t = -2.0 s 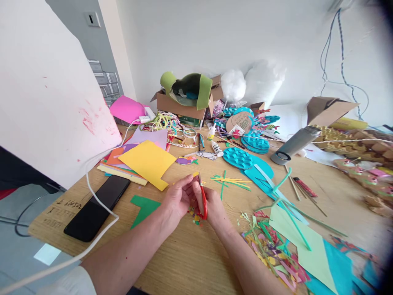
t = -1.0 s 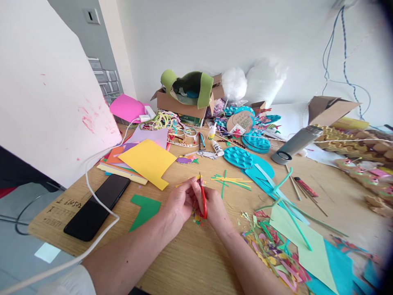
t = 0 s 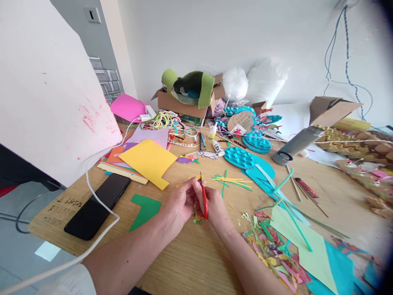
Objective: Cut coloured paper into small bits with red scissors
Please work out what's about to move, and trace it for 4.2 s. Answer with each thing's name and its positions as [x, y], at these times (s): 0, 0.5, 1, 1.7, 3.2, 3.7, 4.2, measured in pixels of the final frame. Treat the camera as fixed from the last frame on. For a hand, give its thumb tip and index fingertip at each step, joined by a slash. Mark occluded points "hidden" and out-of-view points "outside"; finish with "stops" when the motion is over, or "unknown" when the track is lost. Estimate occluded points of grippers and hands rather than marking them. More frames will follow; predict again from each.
narrow yellow paper strip: [187, 181] [187, 181] [184, 173] [183, 173] [186, 171] [192, 176] [195, 178]
left hand: [196, 179]/[198, 179] [196, 179]/[198, 179] [193, 176]/[191, 174] [194, 178]/[193, 176] [190, 172]/[190, 172] [196, 177]/[194, 178] [198, 180]/[195, 180]

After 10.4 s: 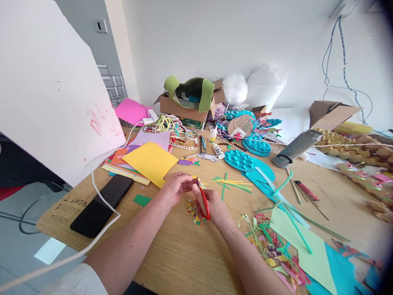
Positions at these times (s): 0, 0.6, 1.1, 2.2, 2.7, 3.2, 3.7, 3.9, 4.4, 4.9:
left hand: [194, 180]/[191, 179] [193, 181]/[190, 180] [193, 181]/[191, 180] [194, 177]/[193, 176] [198, 182]/[198, 181] [198, 182]/[198, 181] [198, 181]/[198, 181] [198, 182]/[199, 181] [199, 181]/[199, 181] [196, 180]/[195, 178]

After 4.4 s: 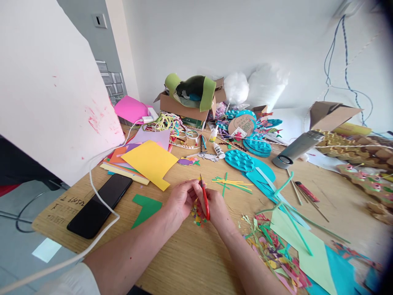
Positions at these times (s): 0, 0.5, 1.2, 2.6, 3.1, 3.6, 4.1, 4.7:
left hand: [199, 182]/[200, 181] [197, 180]/[195, 179] [196, 180]/[194, 180] [196, 179]/[193, 179] [196, 177]/[194, 176] [199, 181]/[198, 180] stops

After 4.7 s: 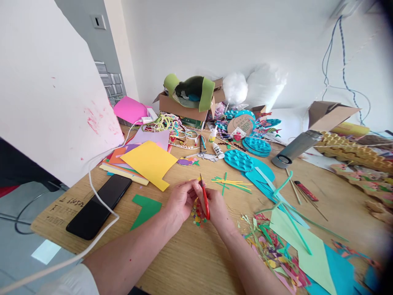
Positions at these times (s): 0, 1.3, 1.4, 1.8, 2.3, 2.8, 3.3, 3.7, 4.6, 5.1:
left hand: [199, 182]/[199, 181] [196, 180]/[192, 180] [195, 180]/[192, 180] [196, 181]/[192, 181] [194, 180]/[192, 179] [195, 181]/[192, 179] [197, 180]/[196, 178] [197, 181]/[197, 180] stops

